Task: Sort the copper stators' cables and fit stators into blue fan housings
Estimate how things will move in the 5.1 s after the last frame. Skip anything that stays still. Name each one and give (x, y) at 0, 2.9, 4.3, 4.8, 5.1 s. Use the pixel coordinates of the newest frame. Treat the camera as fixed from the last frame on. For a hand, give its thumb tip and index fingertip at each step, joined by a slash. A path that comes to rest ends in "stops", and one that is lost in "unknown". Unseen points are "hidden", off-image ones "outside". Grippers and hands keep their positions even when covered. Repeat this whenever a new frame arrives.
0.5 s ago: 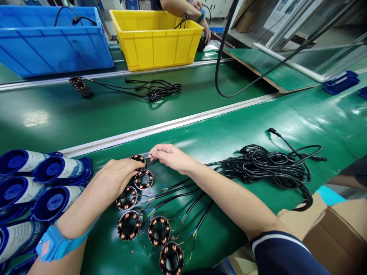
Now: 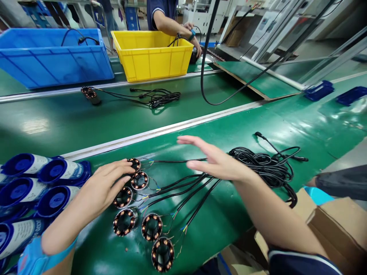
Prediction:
bunch of six copper stators with black cables: (249, 162) hidden (301, 129) stops
pair of copper stators with black cables: (156, 98) (156, 98) (193, 97) (232, 153) (297, 174)
left hand: (129, 181)/(135, 171) (179, 104)/(167, 94) (132, 188)/(125, 201) (114, 211)/(106, 215) (130, 216)/(124, 215)

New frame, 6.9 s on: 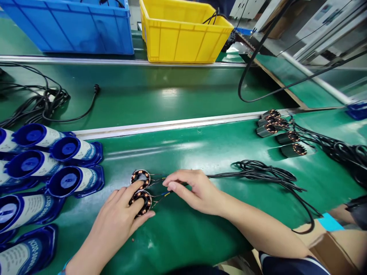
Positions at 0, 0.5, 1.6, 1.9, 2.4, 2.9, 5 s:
pair of copper stators with black cables: (49, 103) (49, 103) (49, 103) (49, 103) (49, 103) (49, 103) (143, 64)
left hand: (149, 210)/(141, 208) (150, 208)/(141, 208) (145, 194)/(151, 188) (146, 194)/(152, 189) (145, 190)/(153, 182) (134, 197)/(141, 196) (77, 192)/(82, 171)
right hand: (170, 186)/(164, 187) (160, 187)/(161, 193) (168, 199)/(168, 192) (167, 195)/(167, 192) (167, 200)/(167, 192) (186, 159)/(182, 171) (150, 87)/(156, 63)

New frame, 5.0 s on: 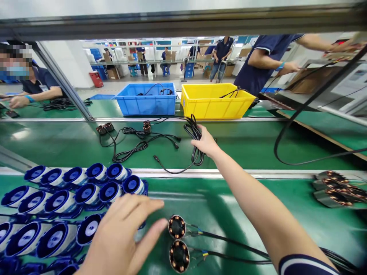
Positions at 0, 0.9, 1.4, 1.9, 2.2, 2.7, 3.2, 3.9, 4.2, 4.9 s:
pair of copper stators with black cables: (195, 136) (270, 135) (295, 177) outside (316, 228) (312, 224) (308, 224) (308, 226) (252, 219) (252, 219)
pair of copper stators with black cables: (135, 144) (135, 144) (135, 144) (135, 144) (135, 144) (135, 144) (135, 144) (135, 144) (135, 144) (196, 158)
left hand: (164, 225)/(164, 209) (178, 144)/(176, 138) unknown
right hand: (192, 142)/(197, 126) (288, 153)/(285, 120) (365, 208)/outside outside (332, 237)/(325, 221) (202, 209)/(198, 213) (211, 196)/(203, 190) (198, 187)/(195, 188) (204, 156)/(194, 148) (212, 158)/(207, 150)

